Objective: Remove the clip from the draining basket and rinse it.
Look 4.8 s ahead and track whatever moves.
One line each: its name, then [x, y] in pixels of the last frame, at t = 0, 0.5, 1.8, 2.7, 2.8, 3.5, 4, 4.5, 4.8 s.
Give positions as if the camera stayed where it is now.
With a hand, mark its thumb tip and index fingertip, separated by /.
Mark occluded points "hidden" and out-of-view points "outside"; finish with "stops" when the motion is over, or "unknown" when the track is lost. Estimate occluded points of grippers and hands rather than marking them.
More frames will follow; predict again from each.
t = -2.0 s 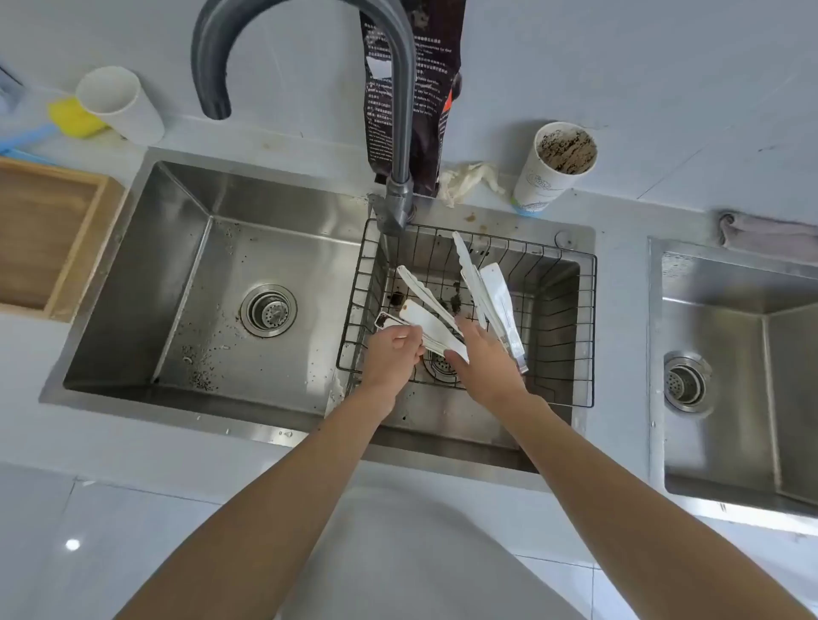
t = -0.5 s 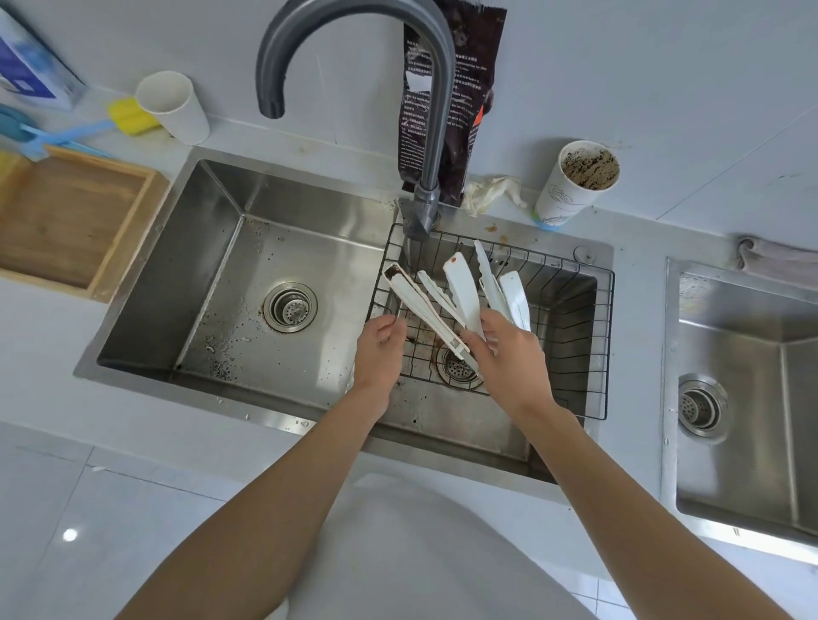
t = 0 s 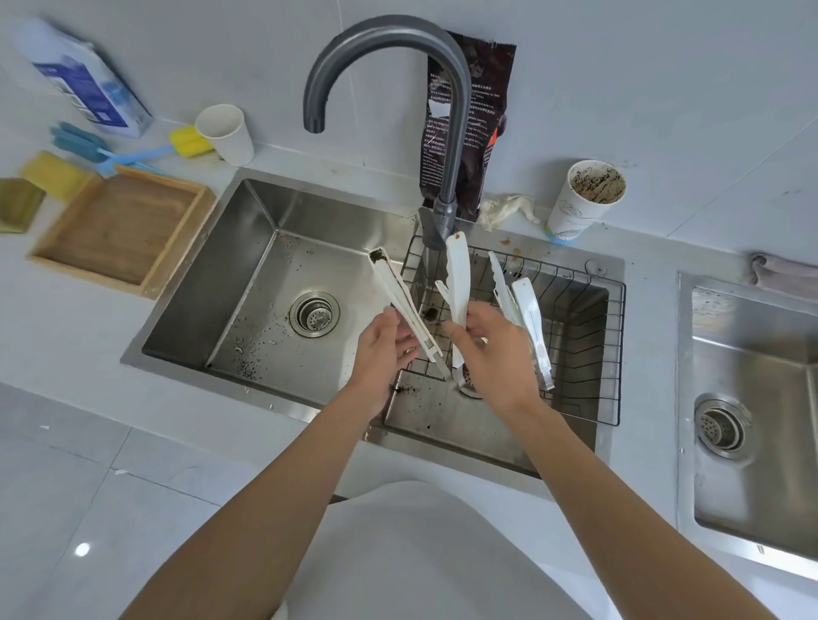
white kitchen tongs: [432, 311] [382, 314] [320, 264] [326, 257] [326, 257] [332, 257] [334, 257] [352, 246] [351, 247]
gray faucet handle: [435, 228] [435, 228] [408, 211] [420, 213] [417, 213] [414, 211] [409, 205] [343, 172] [343, 172]
left hand: [390, 310]/[412, 315] [351, 302]/[366, 308] [305, 243]/[314, 256] [316, 237]/[321, 249] [316, 237]/[321, 249] [322, 236]/[327, 248] [325, 237]/[328, 247] [345, 234]/[355, 239] [353, 241]/[363, 242]
right hand: [450, 324]/[451, 320] [389, 325]/[396, 323] [399, 201]/[418, 204] [433, 213]/[436, 221] [432, 211]/[432, 224] [433, 225]/[429, 235] [424, 218]/[442, 226] [334, 256]/[361, 258] [329, 267]/[339, 281]

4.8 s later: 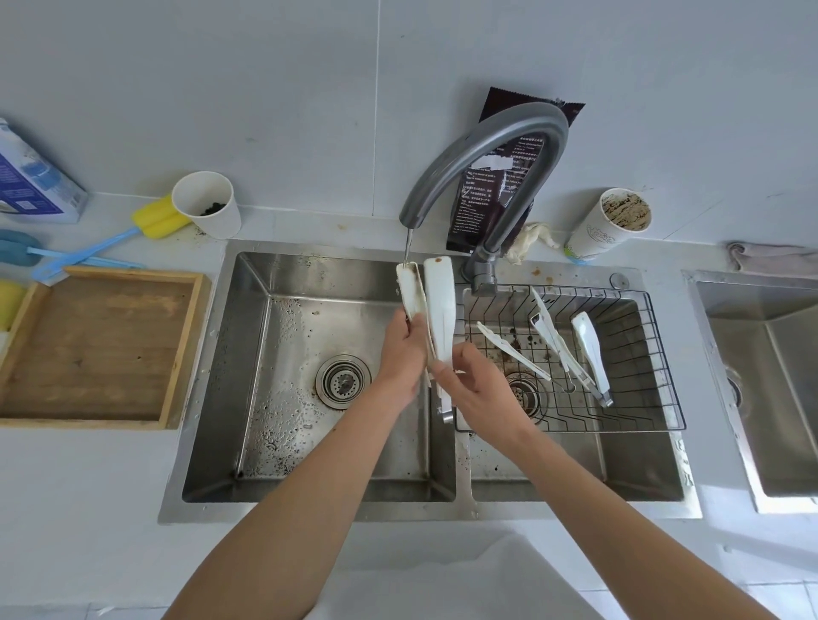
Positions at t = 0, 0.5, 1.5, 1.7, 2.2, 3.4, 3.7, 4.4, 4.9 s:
white kitchen tongs: [432, 327] [445, 327] [435, 273] [435, 270] [437, 270] [466, 300] [460, 294] stops
left hand: [421, 316]/[430, 314] [419, 280]/[428, 279] [424, 283]/[434, 279] [426, 282]/[435, 277] [418, 275]/[424, 269] [430, 212]/[433, 247] [428, 237]/[437, 236] [421, 227]/[428, 225] [431, 230]/[433, 236]
right hand: [431, 362]/[437, 371] [448, 354]/[460, 376] [444, 294]/[437, 304] [442, 287]/[435, 298] [441, 296]/[434, 308] [486, 321]/[474, 337] [477, 309]/[464, 323] [481, 310]/[464, 325] [479, 309]/[467, 329]

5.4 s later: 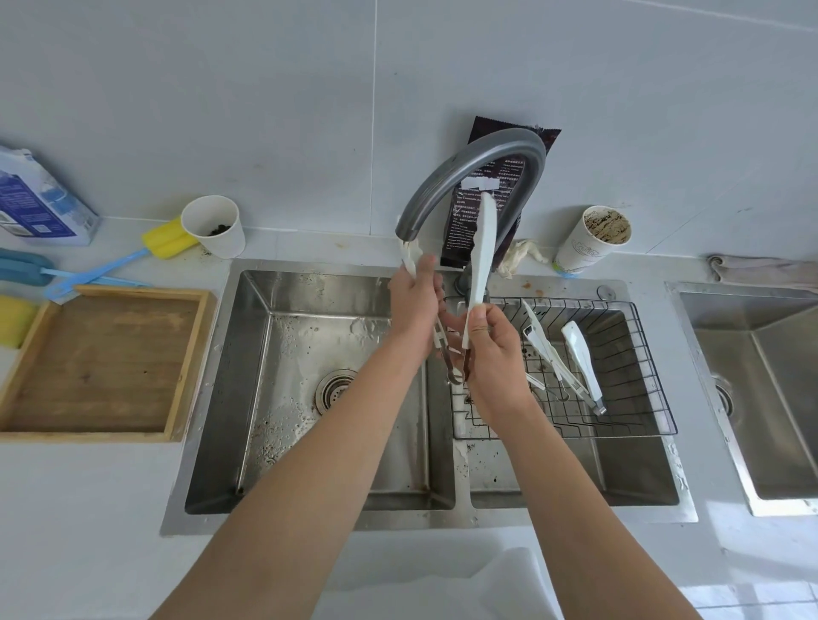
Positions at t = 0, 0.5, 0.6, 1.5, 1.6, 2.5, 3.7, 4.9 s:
white kitchen tongs: [456, 294] [439, 300] [440, 301] [443, 282] [440, 289] [451, 294] [434, 272] [435, 334]
left hand: [428, 256]/[435, 273] [399, 241]/[405, 248] [403, 245]/[410, 254] [420, 272]/[428, 287] [418, 276]/[426, 292] [424, 256]/[432, 266] [410, 245]/[419, 260] [406, 307]/[385, 304]
right hand: [472, 308]/[460, 325] [452, 325]/[443, 341] [455, 323]/[446, 338] [459, 314]/[446, 323] [455, 317]/[441, 327] [465, 320]/[451, 332] [452, 301]/[434, 307] [435, 362]/[432, 374]

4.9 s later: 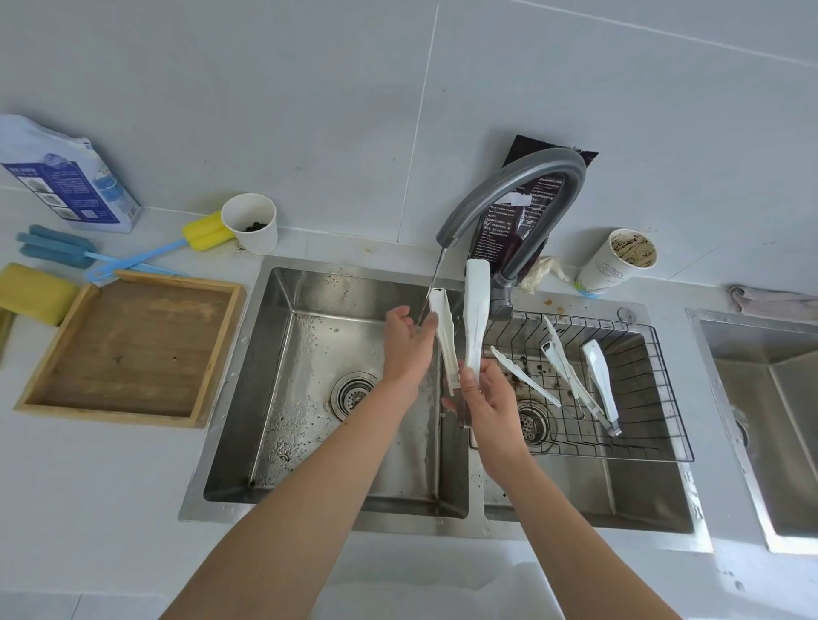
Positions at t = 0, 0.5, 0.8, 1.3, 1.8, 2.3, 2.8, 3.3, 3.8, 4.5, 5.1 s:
white kitchen tongs: [461, 341] [460, 336] [463, 333] [466, 304] [471, 320] [476, 315] [472, 317] [473, 316] [476, 314] [477, 323] [477, 325]
left hand: [435, 313]/[413, 309] [432, 304]/[437, 306] [428, 275]/[435, 281] [440, 267]/[449, 278] [448, 246]/[453, 251] [462, 248]/[468, 271] [452, 247]/[457, 268] [450, 255]/[462, 276] [451, 256]/[463, 273] [454, 269]/[461, 282] [451, 274]/[459, 283]
right hand: [462, 368]/[457, 380] [463, 364]/[453, 371] [463, 362]/[454, 371] [471, 337]/[463, 350] [459, 352]/[460, 362] [453, 345]/[461, 349] [453, 350]/[458, 352] [453, 351]/[457, 353] [454, 350]/[459, 351] [455, 358]/[461, 362] [454, 366]/[459, 371]

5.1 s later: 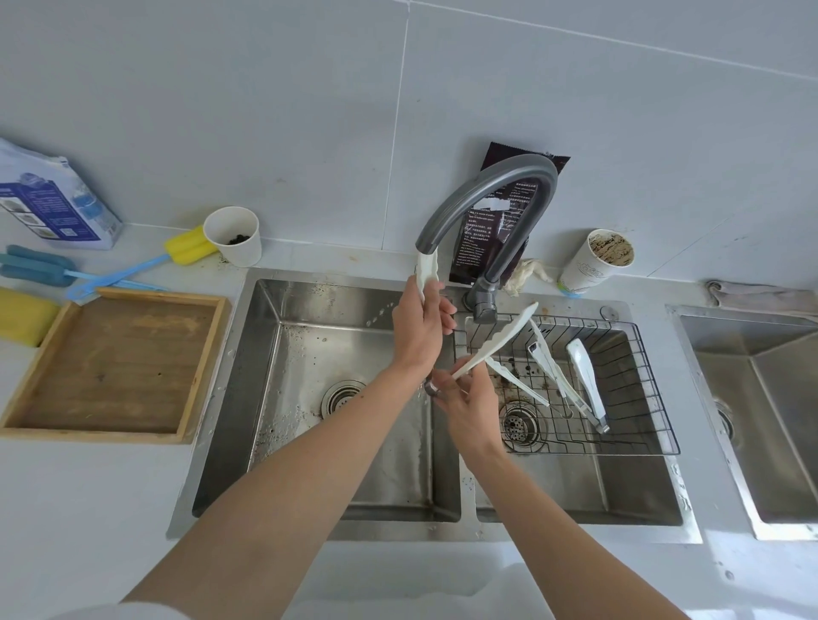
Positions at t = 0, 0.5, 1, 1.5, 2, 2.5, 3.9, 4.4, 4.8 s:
white kitchen tongs: [460, 329] [460, 327] [457, 331] [456, 329] [434, 333] [394, 321] [388, 313] [412, 317] [401, 334]
left hand: [432, 279]/[441, 288] [432, 283]/[439, 296] [430, 283]/[439, 295] [428, 291]/[437, 301] [411, 289]/[412, 300] [362, 304]/[361, 306] [372, 323]/[369, 313] [395, 323]/[391, 325] [391, 340]/[391, 342]
right hand: [440, 370]/[445, 374] [441, 371]/[447, 374] [440, 374]/[446, 377] [438, 369]/[442, 369] [426, 372]/[433, 365] [404, 280]/[408, 292] [397, 246]/[401, 268] [450, 249]/[442, 257] [422, 285]/[408, 263]

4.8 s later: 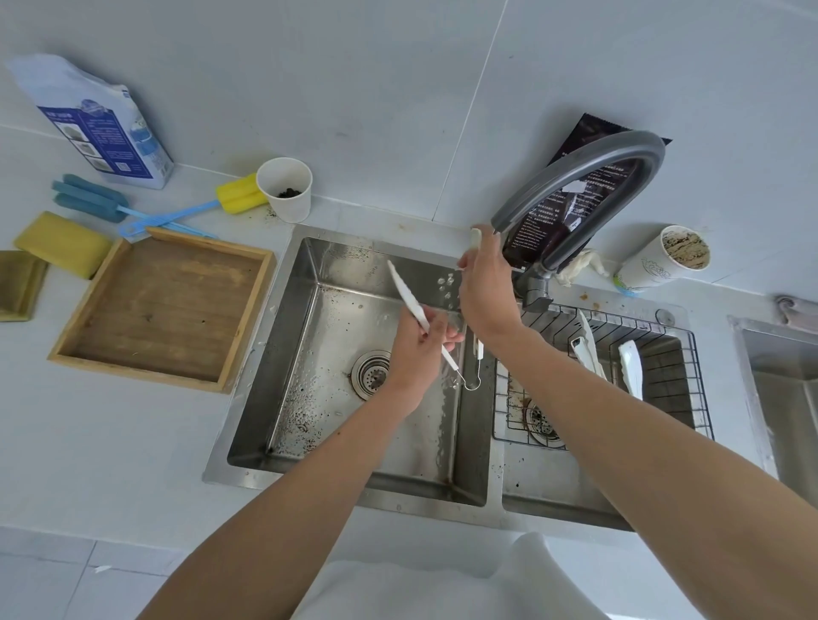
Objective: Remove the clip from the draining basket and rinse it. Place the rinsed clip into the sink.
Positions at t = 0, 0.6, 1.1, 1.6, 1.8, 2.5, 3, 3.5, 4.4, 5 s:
white kitchen tongs: [452, 313] [445, 314] [451, 308] [447, 307] [447, 313] [428, 394] [424, 420] [430, 419] [470, 440] [470, 440]
left hand: [442, 318]/[442, 320] [427, 303]/[433, 316] [434, 301]/[432, 311] [437, 304]/[435, 309] [428, 302]/[429, 306] [408, 384]/[408, 395] [403, 423]/[395, 397] [413, 434]/[416, 417] [498, 395]/[499, 386] [646, 392]/[611, 383]
right hand: [482, 264]/[470, 238] [477, 244]/[458, 267] [492, 235]/[467, 248] [467, 263]/[456, 255] [487, 280]/[471, 281] [462, 373]/[464, 372] [457, 413]/[456, 404] [444, 434]/[442, 428] [544, 421]/[543, 405] [667, 417]/[672, 400]

